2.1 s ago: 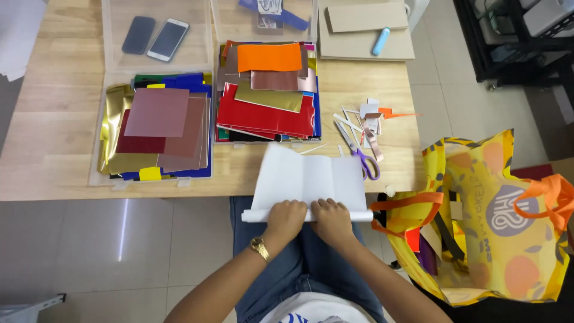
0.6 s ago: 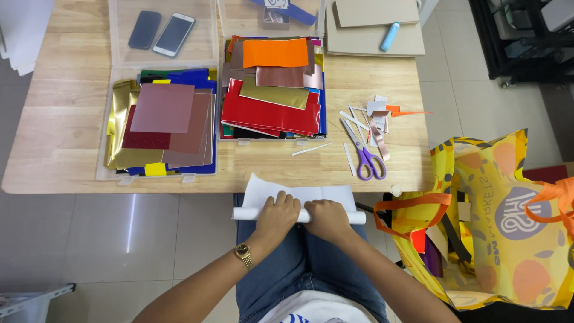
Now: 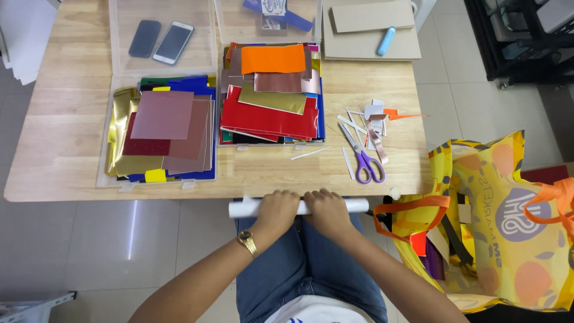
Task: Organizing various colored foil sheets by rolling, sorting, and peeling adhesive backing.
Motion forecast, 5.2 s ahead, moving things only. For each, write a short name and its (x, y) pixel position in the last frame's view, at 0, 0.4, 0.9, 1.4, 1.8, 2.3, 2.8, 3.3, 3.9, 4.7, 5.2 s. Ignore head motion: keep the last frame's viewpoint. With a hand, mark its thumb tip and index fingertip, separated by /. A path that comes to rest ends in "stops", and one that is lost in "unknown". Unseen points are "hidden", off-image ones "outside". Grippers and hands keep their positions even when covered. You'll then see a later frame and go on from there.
white rollable sheet: (300, 207) (301, 206) (304, 169) (314, 166) (315, 165) (317, 164) (273, 140) (231, 143) (215, 155) (196, 148) (231, 143)
left hand: (290, 202)/(290, 206) (292, 205)/(289, 205) (230, 127)/(222, 115) (323, 165)/(317, 170) (328, 170)/(329, 165) (331, 162)/(321, 169) (293, 129)/(289, 140) (207, 111)/(215, 123) (190, 123)/(200, 136) (204, 121)/(213, 136) (224, 151)/(248, 163)
right hand: (310, 214)/(309, 202) (316, 211)/(314, 201) (318, 193)/(320, 190) (309, 191)/(304, 168) (265, 159)/(245, 121) (280, 120)/(265, 109) (306, 189)/(310, 185) (346, 185)/(344, 156) (335, 189)/(315, 181) (324, 173)/(322, 176) unknown

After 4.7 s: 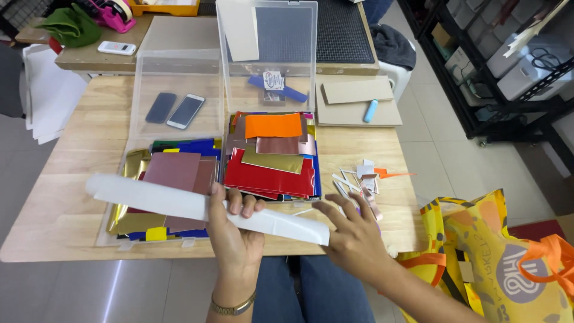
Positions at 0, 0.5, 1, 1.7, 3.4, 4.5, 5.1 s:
white rollable sheet: (208, 208) (242, 205) (281, 198) (240, 205) (301, 193) (280, 207) (261, 195)
left hand: (218, 185)/(224, 198) (235, 212)/(255, 222) (262, 189)/(249, 184) (248, 201)/(256, 214) (282, 201)/(286, 171) (260, 173)/(278, 197) (252, 176)/(267, 197)

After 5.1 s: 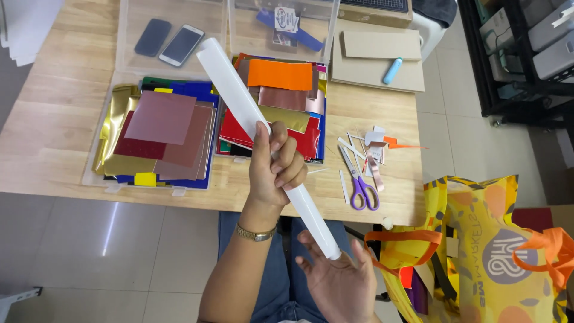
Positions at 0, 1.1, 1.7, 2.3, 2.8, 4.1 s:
white rollable sheet: (269, 149) (279, 271) (285, 284) (283, 262) (306, 243) (319, 251)
small piece of tape: hidden hidden (386, 223) (375, 226) (312, 254) (323, 257)
left hand: (261, 126)/(276, 153) (309, 284)/(294, 272) (286, 292)/(270, 295) (288, 267)/(277, 277) (312, 254)/(315, 250) (319, 260)/(319, 251)
right hand: (357, 237)/(312, 226) (323, 276)/(327, 265) (386, 223)/(384, 232) (376, 229)/(375, 232) (315, 255)/(319, 261) (315, 252)/(326, 263)

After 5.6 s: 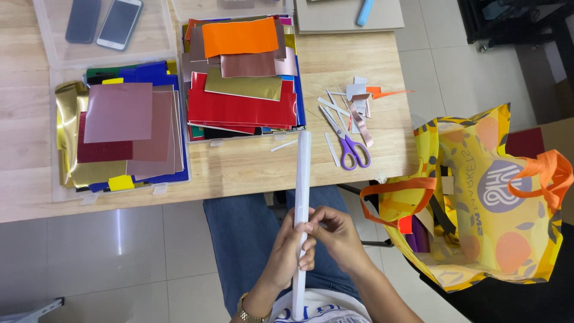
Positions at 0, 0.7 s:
left hand: (305, 224)/(315, 213) (302, 220)/(334, 212)
right hand: (304, 225)/(310, 229) (319, 203)/(302, 209)

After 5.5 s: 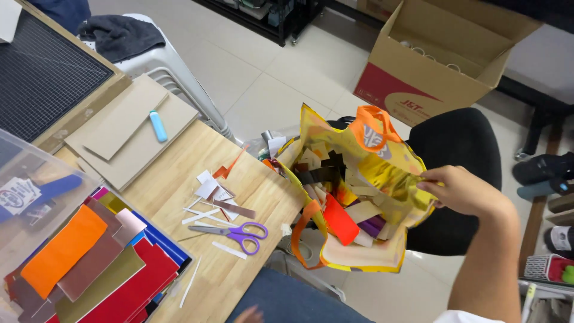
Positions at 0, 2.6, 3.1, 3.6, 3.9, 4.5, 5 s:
yellow tote bag with orange handles: (354, 193) (278, 247) stops
small gold foil square: hidden (172, 308) outside outside stops
wide gold foil strip: hidden outside outside outside outside (175, 293) outside
left hand: (276, 310)/(278, 290) outside unknown
right hand: (420, 188)/(416, 195) (186, 278)/(180, 274) outside outside outside outside/(174, 314) outside

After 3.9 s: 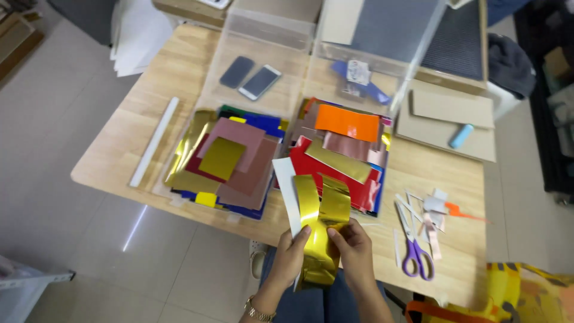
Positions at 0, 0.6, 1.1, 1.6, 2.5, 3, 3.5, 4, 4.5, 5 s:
small gold foil square: (222, 158) (222, 158) (222, 158) (222, 158) (222, 158) (213, 151) (212, 149) (223, 163) stops
wide gold foil strip: (330, 229) (398, 237) (349, 227) (247, 180) (223, 142) (198, 151) (193, 152) (202, 161) stops
tapered gold foil strip with white backing: (289, 202) (308, 222) (287, 246) (182, 224) (211, 197) (246, 203) (290, 210) (348, 220) (351, 218) (316, 259)
bunch of gold foil strips: (310, 229) (328, 271) (301, 275) (210, 241) (233, 201) (270, 219) (313, 239) (365, 264) (361, 259) (400, 263)
left hand: (309, 227)/(317, 224) (335, 254)/(342, 247) (315, 289)/(313, 293) (221, 227)/(220, 232) (238, 211)/(244, 201) (236, 172)/(216, 159) (237, 171)/(219, 157) (349, 246)/(360, 241) (342, 242)/(348, 234) (327, 251)/(322, 254)
right hand: (330, 230)/(332, 225) (379, 266)/(385, 245) (345, 230)/(347, 226) (267, 141)/(271, 132) (245, 225)/(239, 212) unknown

